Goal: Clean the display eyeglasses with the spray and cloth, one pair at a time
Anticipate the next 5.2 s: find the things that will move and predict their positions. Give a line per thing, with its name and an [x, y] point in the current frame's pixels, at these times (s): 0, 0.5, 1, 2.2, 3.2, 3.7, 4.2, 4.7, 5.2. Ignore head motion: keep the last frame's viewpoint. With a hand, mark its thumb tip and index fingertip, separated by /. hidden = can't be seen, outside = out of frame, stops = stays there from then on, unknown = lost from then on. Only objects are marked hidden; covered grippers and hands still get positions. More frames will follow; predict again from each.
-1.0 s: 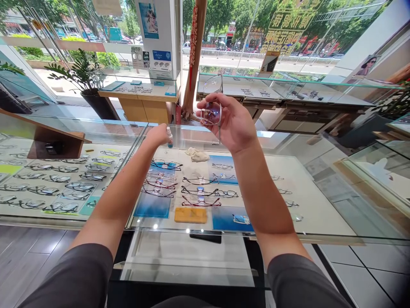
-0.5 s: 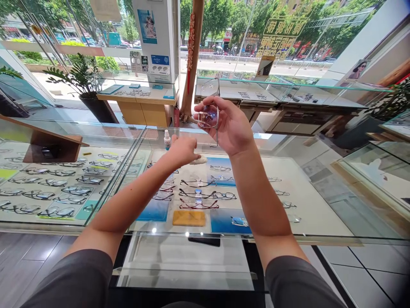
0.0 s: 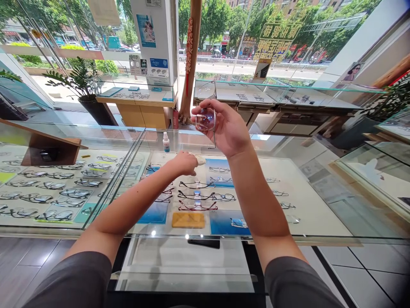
thin metal-framed eyeglasses: [206, 118] [208, 118] [213, 114] [208, 115] [208, 117] [207, 114] [209, 102] stops
beige cleaning cloth: [199, 160] [192, 148] [187, 129] [193, 126] [197, 115] [202, 120] [197, 113] [195, 108] [196, 108]
left hand: [195, 175]/[196, 169] [193, 146]/[194, 142] [188, 111]/[193, 116] [189, 106]/[197, 115] [199, 124]/[201, 121] [202, 116]/[210, 115] [204, 115]/[207, 113] [198, 114]/[200, 118] [199, 118]/[199, 127]
right hand: [210, 94]/[201, 107] [213, 91]/[203, 105] [219, 88]/[210, 101] [216, 90]/[206, 104] [211, 94]/[203, 107] [201, 101]/[194, 111] [204, 102]/[193, 109] [211, 98]/[204, 105] [212, 92]/[203, 118]

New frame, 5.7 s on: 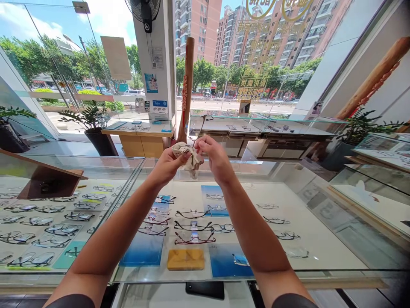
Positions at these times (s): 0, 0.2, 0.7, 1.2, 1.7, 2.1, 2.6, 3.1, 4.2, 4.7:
thin metal-framed eyeglasses: [197, 140] [196, 142] [194, 142] [196, 140] [196, 141] [194, 144] [193, 145] [194, 144] [193, 147] [185, 154]
beige cleaning cloth: [189, 158] [187, 156] [188, 159] [190, 163] [189, 165] [192, 168] [191, 166] [191, 166] [176, 151] [176, 160]
left hand: [192, 153]/[192, 157] [194, 153]/[191, 155] [191, 148]/[192, 158] [191, 156]/[196, 158] [190, 155]/[194, 156] [195, 164]/[195, 155] [197, 160]/[196, 158] [191, 148]/[191, 162] [171, 135]/[174, 148] [186, 152]/[179, 148]
right hand: [197, 141]/[197, 152] [194, 143]/[194, 147] [192, 143]/[191, 146] [196, 141]/[195, 143] [194, 143]/[192, 145] [194, 143]/[193, 145] [194, 142]/[193, 145] [196, 142]/[193, 146] [194, 146]/[192, 152] [184, 156]/[189, 164]

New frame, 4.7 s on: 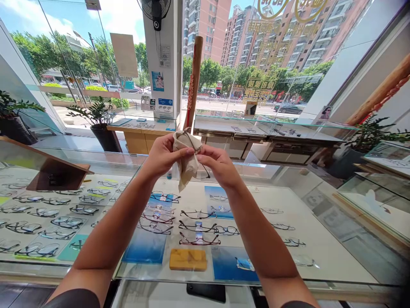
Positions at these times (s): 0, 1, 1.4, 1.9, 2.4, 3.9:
thin metal-framed eyeglasses: [195, 154] [196, 157] [198, 163] [200, 161] [200, 165] [197, 169]
left hand: [196, 151]/[189, 147] [198, 155]/[191, 148] [189, 138]/[188, 153] [196, 163]/[195, 149] [198, 149]/[188, 157] [187, 132]/[183, 156]
right hand: [194, 156]/[198, 164] [195, 162]/[191, 165] [193, 164]/[191, 168] [199, 163]/[198, 170] [196, 168]/[190, 168] [191, 165]/[189, 168]

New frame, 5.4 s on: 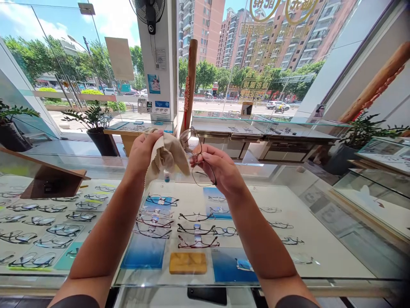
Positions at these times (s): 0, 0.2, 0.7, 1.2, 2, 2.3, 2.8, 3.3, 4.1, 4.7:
thin metal-framed eyeglasses: [196, 156] [199, 155] [198, 155] [195, 163] [190, 140] [192, 139] [195, 134] [198, 132] [199, 131] [193, 137]
right hand: [200, 154]/[200, 163] [204, 151]/[203, 160] [204, 154]/[204, 164] [201, 160]/[204, 171] [202, 151]/[218, 131] [205, 147]/[219, 132] [210, 144]/[222, 125] [213, 143]/[226, 120] [213, 143]/[227, 117] [209, 143]/[214, 125]

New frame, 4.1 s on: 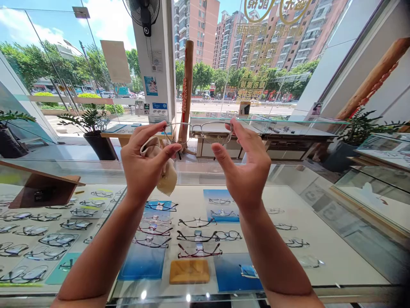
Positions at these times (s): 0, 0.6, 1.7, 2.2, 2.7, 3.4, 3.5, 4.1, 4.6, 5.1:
thin metal-framed eyeglasses: [197, 132] [190, 139] [193, 134] [194, 132] [193, 132] [190, 133] [191, 133] [192, 135] [188, 134] [189, 132]
beige cleaning cloth: [163, 169] [162, 169] [161, 173] [162, 171] [162, 171] [160, 171] [159, 171] [159, 171] [157, 158] [161, 162]
left hand: [182, 144]/[168, 124] [183, 144]/[166, 124] [177, 141]/[162, 120] [177, 143]/[162, 120] [179, 142]/[163, 123] [179, 142]/[162, 125] [179, 142]/[163, 126] [179, 145]/[165, 125] [179, 147]/[158, 121] [178, 141]/[156, 119]
right hand: [213, 145]/[226, 116] [208, 145]/[213, 125] [210, 144]/[218, 124] [210, 143]/[218, 122] [210, 144]/[219, 122] [210, 143]/[215, 125] [210, 143]/[217, 126] [209, 145]/[217, 124] [210, 146]/[216, 119] [221, 143]/[220, 122]

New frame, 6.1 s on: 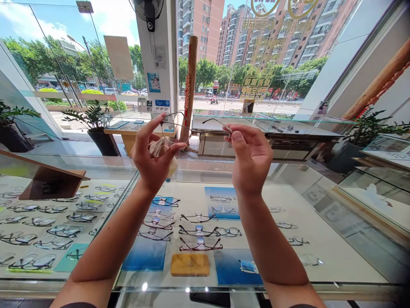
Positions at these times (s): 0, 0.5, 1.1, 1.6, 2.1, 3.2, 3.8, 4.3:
thin metal-framed eyeglasses: [194, 131] [196, 133] [197, 137] [200, 140] [203, 160] [200, 159] [202, 157] [196, 175]
beige cleaning cloth: [164, 156] [168, 158] [172, 164] [174, 169] [166, 175] [145, 181] stops
left hand: [183, 142]/[160, 118] [187, 141]/[165, 119] [192, 146]/[169, 120] [194, 149]/[171, 123] [199, 169]/[190, 136] [157, 169]/[154, 167] [166, 152]/[173, 149] [199, 183]/[196, 186]
right hand: [233, 134]/[228, 129] [235, 134]/[228, 129] [237, 132]/[231, 129] [235, 132]/[229, 131] [205, 153]/[205, 158] [201, 155]/[201, 160] [203, 153]/[201, 157] [199, 180]/[197, 181]

